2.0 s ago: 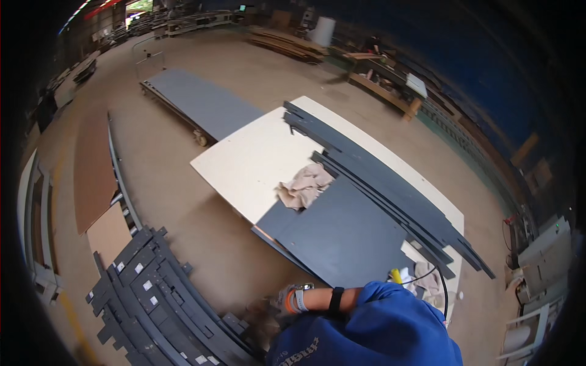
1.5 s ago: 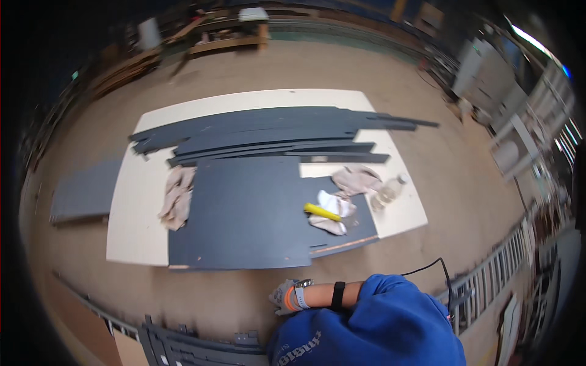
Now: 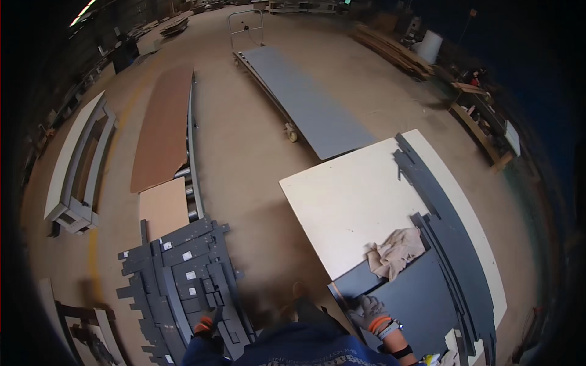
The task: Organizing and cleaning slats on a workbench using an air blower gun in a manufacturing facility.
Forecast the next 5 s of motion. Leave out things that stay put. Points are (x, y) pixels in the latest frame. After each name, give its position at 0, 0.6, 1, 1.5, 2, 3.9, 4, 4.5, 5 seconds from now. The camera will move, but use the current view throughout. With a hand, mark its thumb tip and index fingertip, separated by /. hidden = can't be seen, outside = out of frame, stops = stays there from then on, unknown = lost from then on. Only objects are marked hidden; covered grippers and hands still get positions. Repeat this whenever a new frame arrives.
left hand: (218, 307)/(220, 311) (192, 272)/(198, 282) (192, 212)/(192, 220) (201, 161)/(198, 167) (237, 130)/(229, 134) (389, 105)/(384, 105) (387, 104)/(381, 105) (398, 109)/(394, 109) (392, 114)/(391, 112)
right hand: (349, 315)/(362, 300) (291, 232)/(303, 222) (293, 202)/(313, 200) (286, 181)/(300, 192) (293, 191)/(299, 204) (414, 122)/(413, 131) (416, 119)/(415, 128) (419, 126)/(421, 133) (399, 162)/(398, 163)

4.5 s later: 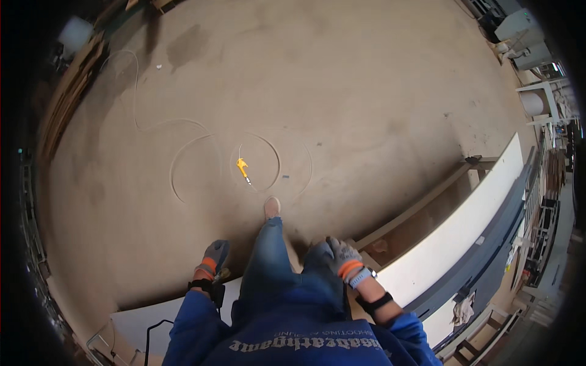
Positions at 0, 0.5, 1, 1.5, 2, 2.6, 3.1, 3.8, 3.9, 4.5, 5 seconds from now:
yellow air blow gun with hose: (242, 167) (242, 167) (242, 167) (237, 165) (244, 162) (237, 155) (407, 206) (458, 308) (467, 313) (446, 326) (432, 350)
left hand: (229, 245)/(227, 247) (240, 250)/(225, 241) (239, 239)/(224, 237) (243, 239)/(226, 232) (249, 254)/(236, 246) (234, 168)/(242, 170) (337, 250)/(351, 226) (361, 292)/(361, 285) (374, 301)/(373, 295) (377, 295)/(379, 279) (370, 334)/(369, 330)
right hand: (325, 255)/(330, 240) (290, 190)/(291, 191) (275, 206)/(276, 207) (271, 206)/(273, 206) (262, 209)/(264, 210) (263, 229)/(253, 217) (388, 212)/(388, 205) (457, 299)/(456, 300) (464, 299)/(462, 300) (455, 340)/(448, 334) outside

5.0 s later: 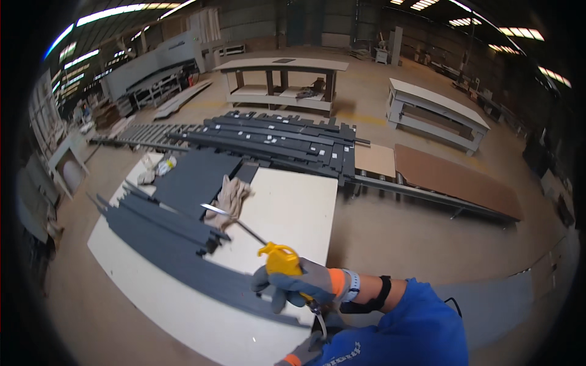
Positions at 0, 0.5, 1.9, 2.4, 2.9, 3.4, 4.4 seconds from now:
yellow air blow gun with hose: (282, 261) (306, 208) (372, 152) (350, 126) (313, 113) (296, 99) (262, 97)
left hand: (324, 347)/(323, 337) (318, 322)/(318, 322) (369, 218)/(361, 223) (358, 177)/(353, 185) (343, 147)/(339, 158) (329, 136)/(326, 147) (275, 127)/(274, 136)
right hand: (270, 276)/(258, 280) (308, 190)/(295, 198) (370, 145)/(370, 148) (345, 121)/(346, 126) (309, 112)/(310, 115) (292, 104)/(295, 107) (259, 106)/(261, 108)

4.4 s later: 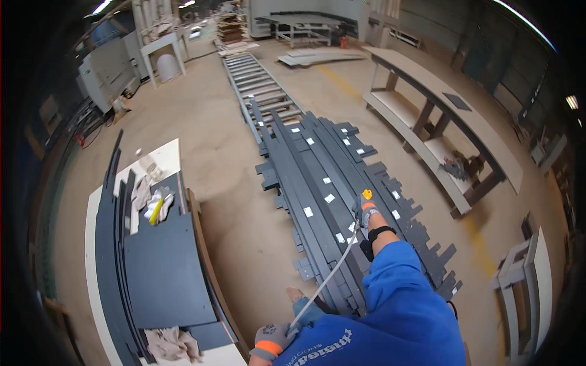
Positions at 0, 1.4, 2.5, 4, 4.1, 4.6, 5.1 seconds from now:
yellow air blow gun with hose: (367, 195) (400, 268) (416, 299) (395, 327) (397, 325) (387, 313) (372, 261)
left hand: (298, 329)/(288, 332) (284, 280)/(277, 277) (293, 277)/(293, 274) (295, 281)/(295, 278) (294, 280)/(295, 277) (289, 278)/(290, 275) (258, 277)/(255, 275)
right hand: (358, 194)/(356, 201) (381, 273)/(381, 276) (400, 299)/(395, 303) (378, 322)/(372, 325) (378, 318)/(374, 322) (363, 313)/(362, 314) (353, 265)/(351, 268)

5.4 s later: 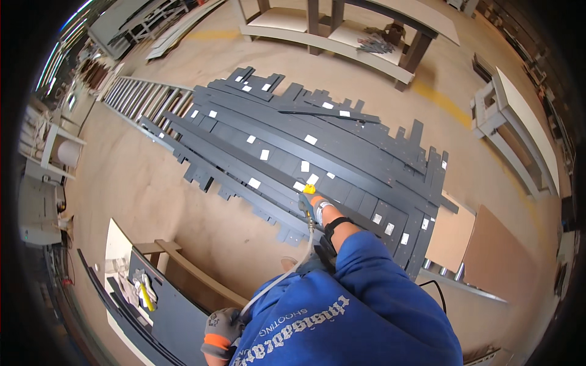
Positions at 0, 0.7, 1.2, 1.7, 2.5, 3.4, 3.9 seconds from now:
yellow air blow gun with hose: (309, 189) (279, 248) (258, 351) (326, 350) outside outside outside
left hand: (243, 319)/(239, 317) (257, 335)/(256, 330) (311, 349)/(312, 348) outside (472, 337)/(470, 341) (455, 361)/(454, 359) outside
right hand: (298, 198)/(300, 203) (303, 248)/(301, 245) (269, 302)/(285, 303) (308, 330)/(318, 316) outside outside outside

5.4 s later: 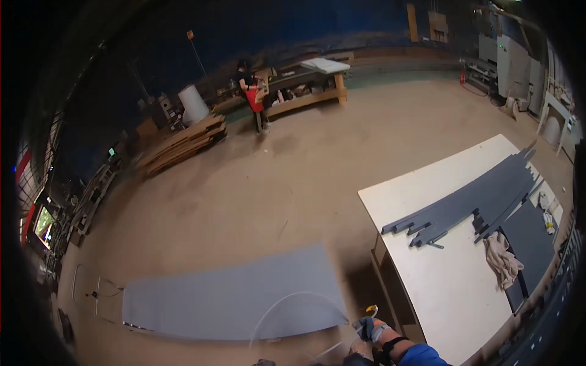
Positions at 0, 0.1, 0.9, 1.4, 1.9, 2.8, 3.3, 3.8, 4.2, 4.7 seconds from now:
yellow air blow gun with hose: (371, 310) (364, 312) (350, 310) (354, 320) (356, 328) hidden hidden hidden hidden hidden
left hand: (281, 365)/outside outside/(291, 364) (289, 295)/(288, 286) (332, 297)/(333, 290) (364, 322)/(361, 319) outside outside (504, 341)/(501, 336) (519, 335)/(517, 333) (543, 306)/(541, 304)
right hand: (357, 329)/(355, 331) (352, 324)/(351, 325) (355, 334)/(359, 333) outside outside outside outside outside outside outside

